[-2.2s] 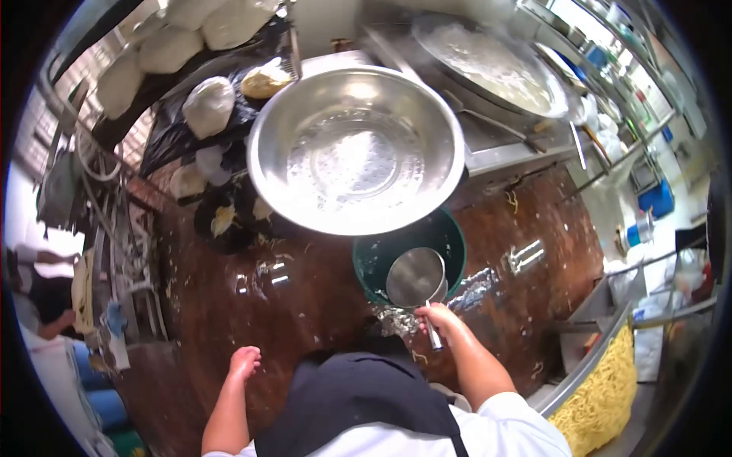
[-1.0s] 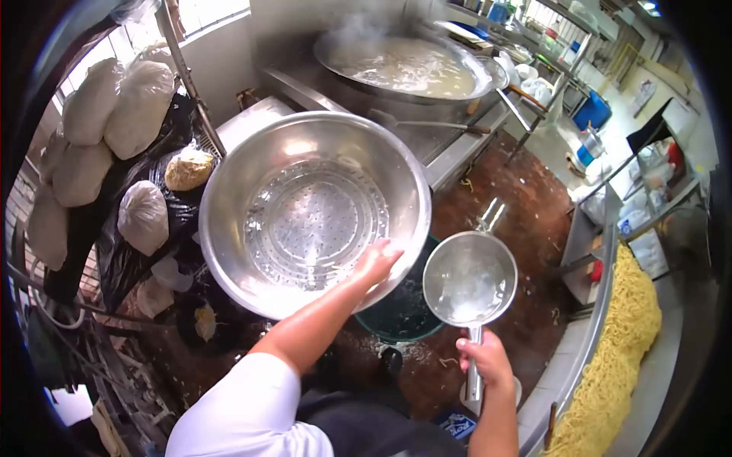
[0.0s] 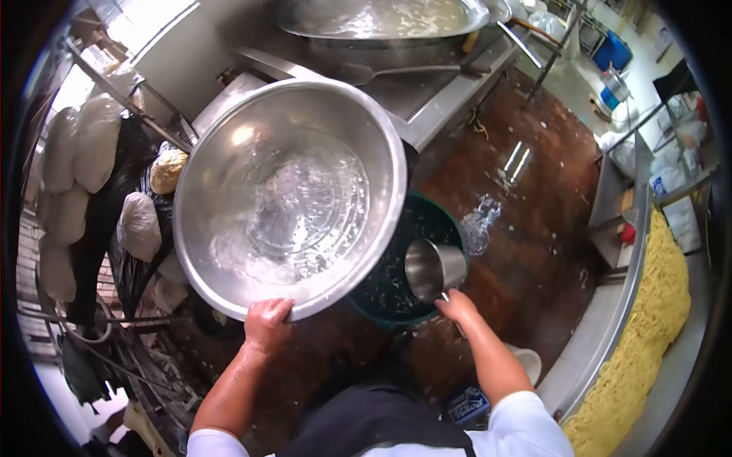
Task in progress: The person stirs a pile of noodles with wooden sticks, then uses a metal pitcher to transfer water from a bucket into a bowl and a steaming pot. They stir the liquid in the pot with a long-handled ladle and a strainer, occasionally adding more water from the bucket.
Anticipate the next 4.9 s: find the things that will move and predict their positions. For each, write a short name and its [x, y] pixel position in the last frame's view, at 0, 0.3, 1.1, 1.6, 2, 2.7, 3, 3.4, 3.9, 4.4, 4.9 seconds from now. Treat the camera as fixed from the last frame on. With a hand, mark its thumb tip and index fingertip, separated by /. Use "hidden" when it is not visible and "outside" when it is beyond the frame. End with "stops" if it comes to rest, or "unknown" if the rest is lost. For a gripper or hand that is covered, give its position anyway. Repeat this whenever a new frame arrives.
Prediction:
large steel colander bowl: [291, 200] [293, 192] [287, 196] [284, 195] [278, 202] [289, 195] [294, 193] [292, 195] [282, 194] [284, 193] [266, 201]
metal pitcher with straight handle: [435, 270] [427, 265] [436, 283] [398, 283] [372, 267] [426, 302] [423, 278] [399, 280] [415, 310] [282, 314] [450, 340]
left hand: [289, 312]/[292, 304] [337, 288]/[339, 269] [405, 207]/[376, 188] [246, 307]/[250, 300] [299, 311]/[299, 304] [231, 294]/[228, 292] [285, 302]/[290, 296] [371, 251]/[375, 211] [361, 246]/[360, 235] [229, 282]/[220, 257] [256, 315]/[255, 300]
right hand: [438, 300]/[448, 293] [415, 293]/[423, 289] [423, 366]/[436, 347] [417, 366]/[413, 344] [374, 355]/[390, 332] [422, 337]/[429, 340] [410, 303]/[412, 307] [389, 307]/[390, 307] [414, 395]/[424, 371] [312, 408]/[322, 386] [438, 413]/[444, 403]

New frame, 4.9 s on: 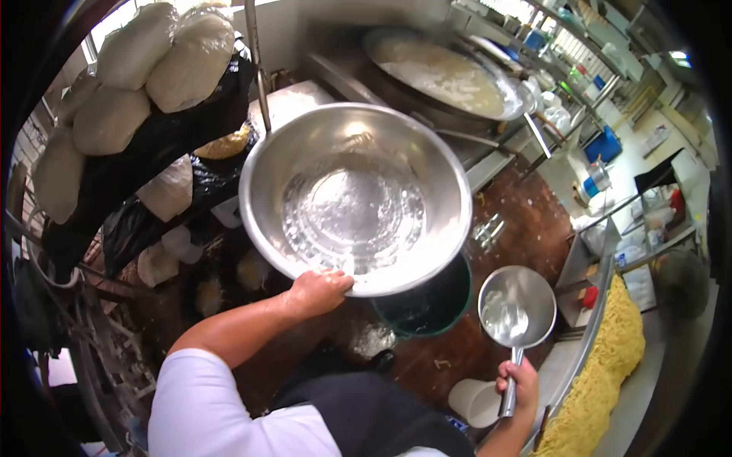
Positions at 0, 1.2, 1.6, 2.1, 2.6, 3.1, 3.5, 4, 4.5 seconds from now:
large steel colander bowl: [356, 201] [243, 117] [247, 117] [246, 123] [253, 122] [247, 131] [253, 125] [269, 120] [348, 182]
metal pitcher with straight handle: [517, 308] [440, 296] [426, 295] [448, 228] [415, 126] [429, 97] [471, 124] [515, 149] [462, 294]
left hand: [341, 296]/[345, 282] [153, 75]/[152, 93] [159, 80]/[153, 102] [146, 100]/[149, 113] [148, 97]/[155, 109] [139, 113]/[148, 127] [143, 104]/[153, 116] [164, 105]/[174, 117] [316, 197]/[296, 199]
right hand: [511, 362]/[509, 358] [431, 320]/[430, 321] [424, 320]/[426, 321] [450, 268]/[454, 270] [427, 150]/[416, 151] [429, 124]/[434, 128] [467, 152]/[474, 154] [513, 199]/[517, 189] [455, 321]/[458, 326]

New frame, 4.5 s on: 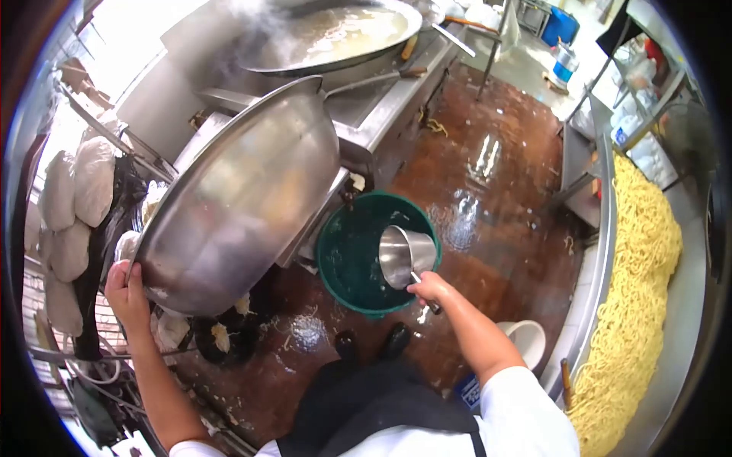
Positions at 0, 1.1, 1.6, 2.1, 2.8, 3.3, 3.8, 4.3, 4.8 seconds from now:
large steel colander bowl: [237, 200] [266, 214] stops
metal pitcher with straight handle: [406, 256] [353, 251] [395, 293] [390, 260] [408, 239] [322, 98] [227, 91] [299, 70] [407, 64]
left hand: [134, 263]/[133, 266] [238, 311]/[236, 303] [250, 318]/[244, 295] [283, 350]/[277, 340] [282, 357]/[277, 363] [281, 318]/[285, 312] [290, 376]/[291, 370] [302, 325]/[304, 320] [360, 348]/[357, 348]
right hand: [408, 289]/[415, 292] [342, 278]/[348, 279] [403, 330]/[407, 327] [390, 286]/[394, 290] [432, 274]/[429, 269] [359, 123]/[363, 125] [238, 88]/[240, 92] [342, 70]/[339, 80] [458, 94]/[449, 94]

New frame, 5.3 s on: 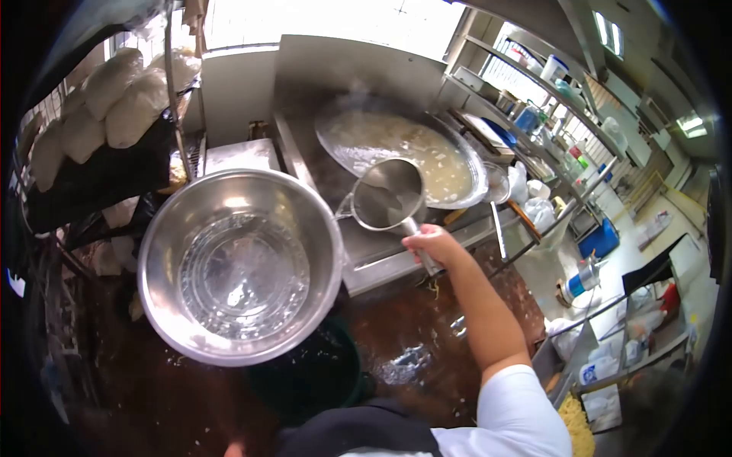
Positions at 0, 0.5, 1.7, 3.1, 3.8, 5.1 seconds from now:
metal pitcher with straight handle: [389, 197] [404, 185] [296, 386] [422, 266] [400, 234] [276, 242]
long-handled metal spatula ladle: [387, 223] [387, 223] [387, 223] [390, 225] [351, 208] [434, 212]
left hand: [244, 429]/[245, 431] [317, 419]/[313, 422] [331, 400]/[324, 403] [451, 312]/[443, 310] [439, 269]/[428, 271] [297, 261]/[299, 262]
right hand: [405, 238]/[408, 237] [446, 223]/[440, 204] [420, 324]/[418, 321] [441, 245]/[441, 236] [385, 228]/[381, 241] [485, 226]/[472, 231]

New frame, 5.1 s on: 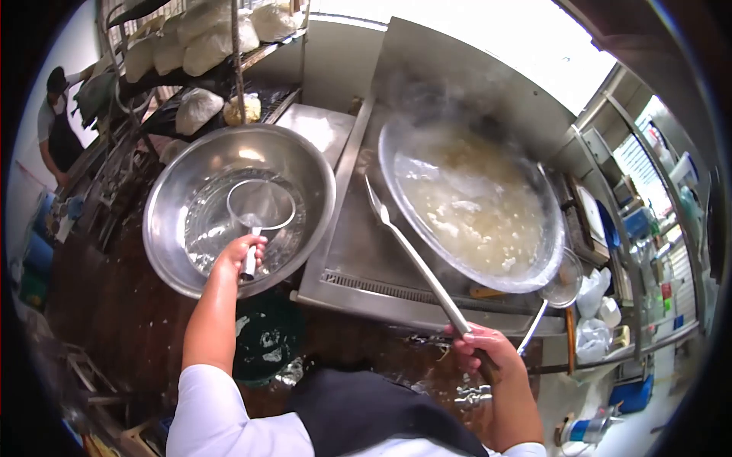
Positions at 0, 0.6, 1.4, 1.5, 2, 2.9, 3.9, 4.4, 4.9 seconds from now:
metal pitcher with straight handle: [260, 210] [277, 209] stops
long-handled metal spatula ladle: [426, 274] [531, 268] [519, 253] [513, 254] [486, 203] [512, 204] [483, 186] [518, 194] [522, 252]
left hand: [262, 237]/[264, 239] [254, 244]/[250, 240] [329, 306]/[326, 315] [327, 297]/[324, 307] [325, 292]/[325, 310] [331, 289]/[331, 304] stops
right hand: [465, 336]/[449, 329] [577, 353]/[587, 335] [576, 261]/[581, 250] [559, 257]/[561, 247] [494, 210]/[492, 208] [566, 213]/[565, 204] [487, 185]/[487, 186] [572, 203]/[570, 193] [547, 255]/[543, 252]

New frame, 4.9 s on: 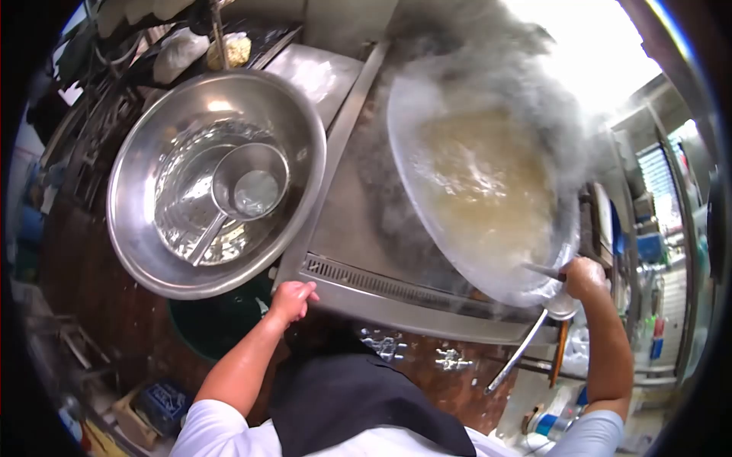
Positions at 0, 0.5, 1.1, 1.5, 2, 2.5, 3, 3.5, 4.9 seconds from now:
long-handled metal spatula ladle: [542, 271] [557, 258] [578, 239] [543, 272] [552, 236] [558, 204] [566, 284] hidden [535, 248]
right hand: [568, 282]/[564, 276] [530, 190]/[531, 191] [627, 262]/[628, 249] [580, 281]/[578, 273] [534, 179]/[534, 179] [582, 227]/[584, 218] [592, 287]/[594, 284] [540, 202]/[541, 202] [558, 258]/[558, 256]

